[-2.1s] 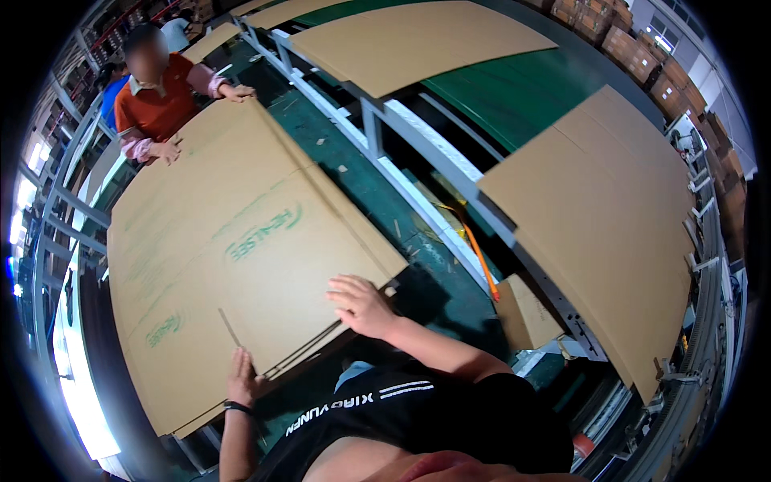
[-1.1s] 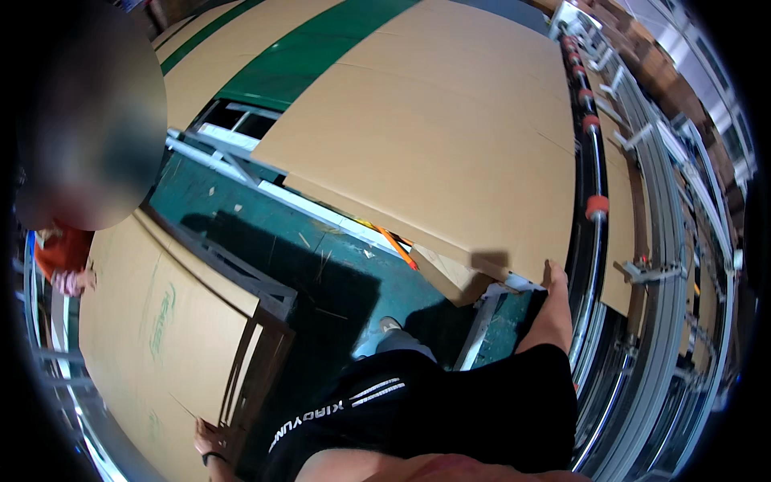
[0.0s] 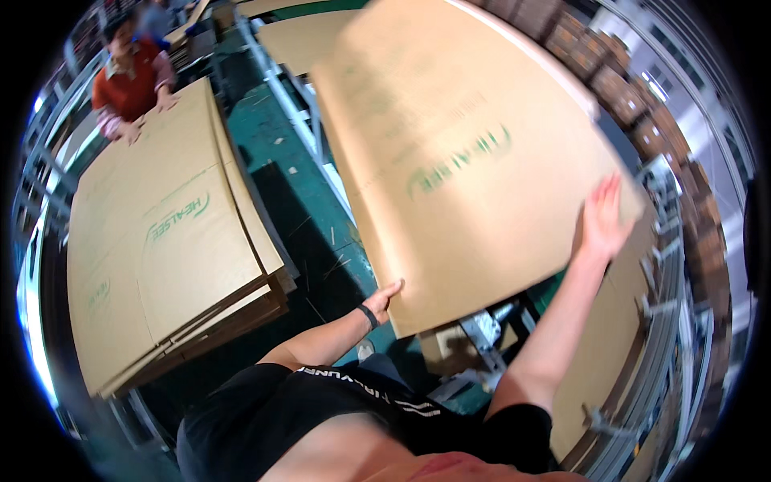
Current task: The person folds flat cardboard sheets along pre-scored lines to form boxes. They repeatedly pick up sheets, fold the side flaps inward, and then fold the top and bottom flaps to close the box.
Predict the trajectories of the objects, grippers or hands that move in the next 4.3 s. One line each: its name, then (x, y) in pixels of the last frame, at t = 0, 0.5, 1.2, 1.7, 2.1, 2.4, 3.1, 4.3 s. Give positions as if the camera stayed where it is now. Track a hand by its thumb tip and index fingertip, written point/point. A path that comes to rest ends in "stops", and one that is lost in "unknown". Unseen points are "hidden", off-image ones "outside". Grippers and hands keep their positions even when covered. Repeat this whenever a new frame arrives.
printed cardboard box sheet: (464, 163) (425, 183) (139, 298) (137, 287) (161, 263) (154, 270) (123, 305) (139, 253)
left hand: (400, 282)/(407, 280) (334, 267)/(336, 255) (87, 385)/(88, 371) (176, 378)/(172, 361) (168, 358)/(165, 352) (168, 358)/(163, 347) (169, 354)/(163, 344) (172, 357)/(153, 333)
right hand: (628, 217)/(609, 185) (521, 274)/(513, 269) (218, 381)/(215, 370) (190, 383)/(189, 379) (405, 220)/(402, 213) (386, 169)/(399, 155) (187, 331)/(173, 324) (164, 352)/(152, 349)

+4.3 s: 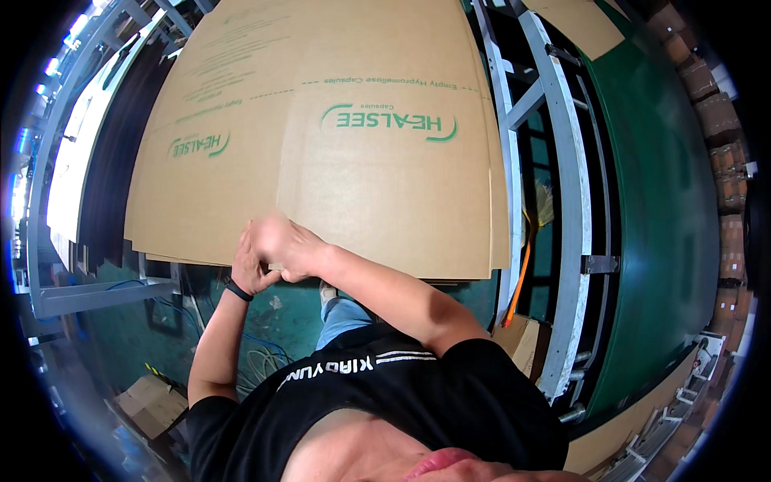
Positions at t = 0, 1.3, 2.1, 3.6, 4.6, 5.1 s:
printed cardboard box sheet: (325, 133) (292, 163) (281, 141) (280, 164) (348, 108) (348, 108)
left hand: (287, 271)/(271, 229) (287, 267)/(280, 229) (294, 270)/(287, 227) (293, 272)/(288, 267) (283, 266)/(288, 242) (259, 237)/(263, 224)
right hand: (284, 266)/(267, 256) (291, 272)/(280, 260) (298, 273)/(285, 244) (300, 275)/(298, 256) (313, 268)/(311, 255) (589, 349)/(598, 349)

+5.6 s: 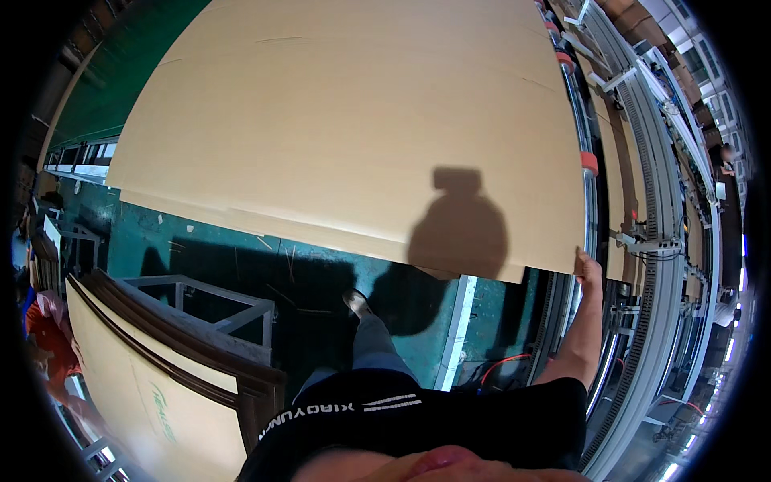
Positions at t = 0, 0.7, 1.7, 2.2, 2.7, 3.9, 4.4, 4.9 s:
printed cardboard box sheet: (349, 120) (136, 347) (173, 242) outside outside outside outside (194, 468)
left hand: (248, 451)/(239, 448) (232, 344)/(223, 318) (201, 371)/(192, 350) outside outside (258, 480)/(246, 477) (256, 481)/(239, 479) outside

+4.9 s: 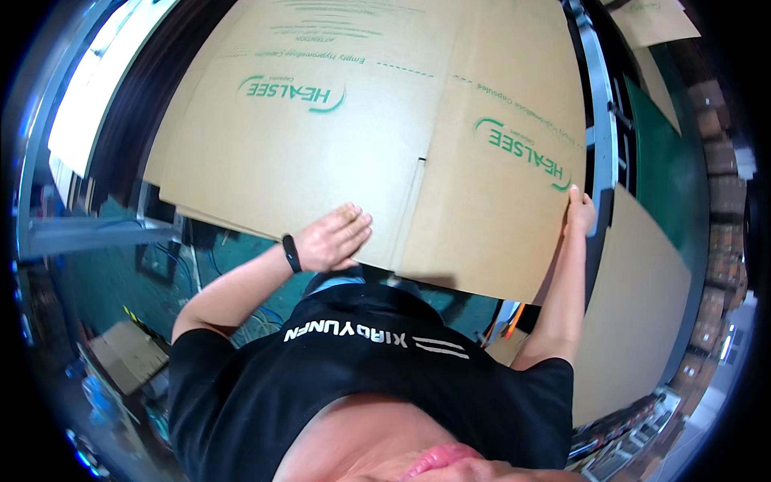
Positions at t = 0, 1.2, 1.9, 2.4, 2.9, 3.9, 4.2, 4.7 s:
printed cardboard box sheet: (379, 127) (384, 156) (388, 141) (382, 133) (385, 135) (510, 122) stops
printed cardboard box sheet: hidden hidden (627, 363) (627, 363) (627, 363) (637, 274) (711, 336) (694, 275)
left hand: (356, 262)/(367, 229) (359, 276)/(381, 269) (410, 175)/(395, 124) (396, 281)/(403, 239) (397, 277)/(412, 243) (510, 224)/(512, 207) (610, 264)/(609, 258) (615, 251)/(610, 245)
right hand: (573, 189)/(578, 193) (608, 202)/(604, 224) (593, 177)/(587, 192) (585, 172)/(582, 186) (539, 166)/(563, 154) (581, 370)/(578, 370) (646, 285)/(645, 271) (672, 313)/(681, 318)

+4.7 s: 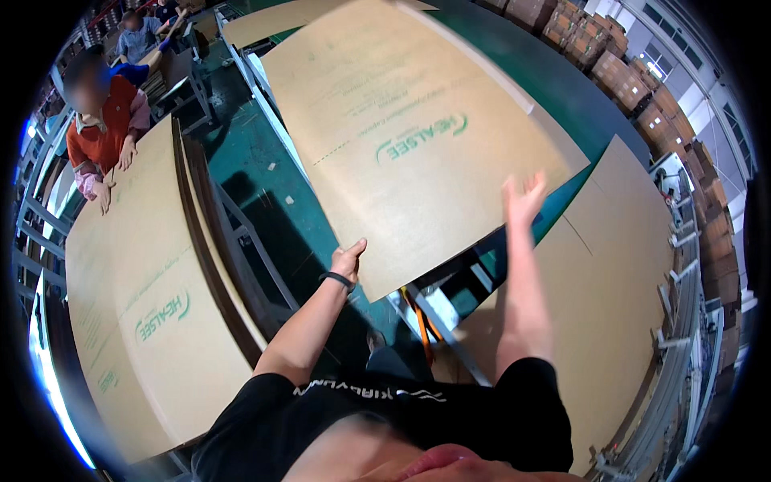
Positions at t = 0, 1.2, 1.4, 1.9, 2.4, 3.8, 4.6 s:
printed cardboard box sheet: (416, 145) hidden (125, 456) (127, 451) (141, 381) (119, 409) (172, 377)
right hand: (512, 178)/(531, 164) (220, 469)/(202, 453) outside (227, 469)/(227, 464) (456, 268)/(435, 264) (199, 445)/(186, 442) (205, 454)/(199, 450)

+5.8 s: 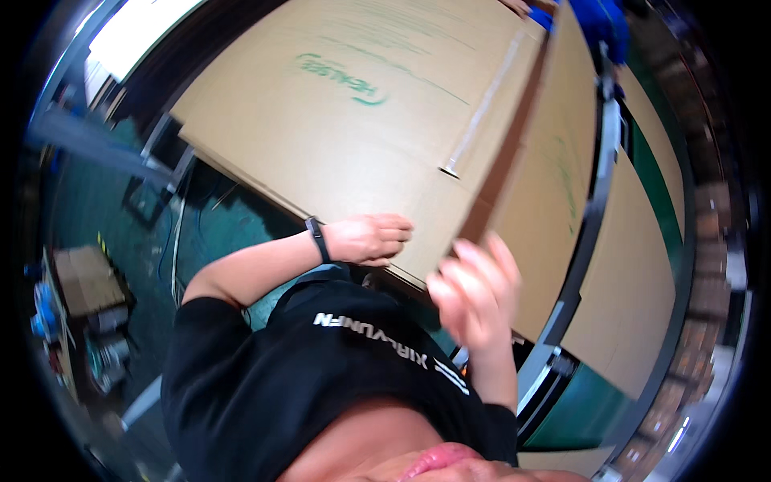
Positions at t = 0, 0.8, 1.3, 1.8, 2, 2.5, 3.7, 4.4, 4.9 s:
printed cardboard box sheet: (392, 139) (396, 124) (386, 135) (370, 133) (369, 131) (381, 125) (467, 177) (429, 167) (430, 138)
left hand: (392, 263)/(401, 248) (420, 275)/(423, 273) (427, 281)/(430, 278) (411, 279)/(411, 276) (420, 279)/(418, 276) (415, 281)/(415, 279) (393, 260)/(409, 255) (395, 263)/(410, 249) (392, 264)/(421, 236)
right hand: (425, 287)/(431, 279) (476, 248)/(497, 238) (477, 250)/(499, 243) (472, 249)/(496, 243) (473, 253)/(495, 244) (482, 253)/(502, 243) (582, 359)/(581, 360) (452, 280)/(444, 257) (542, 266)/(563, 262)

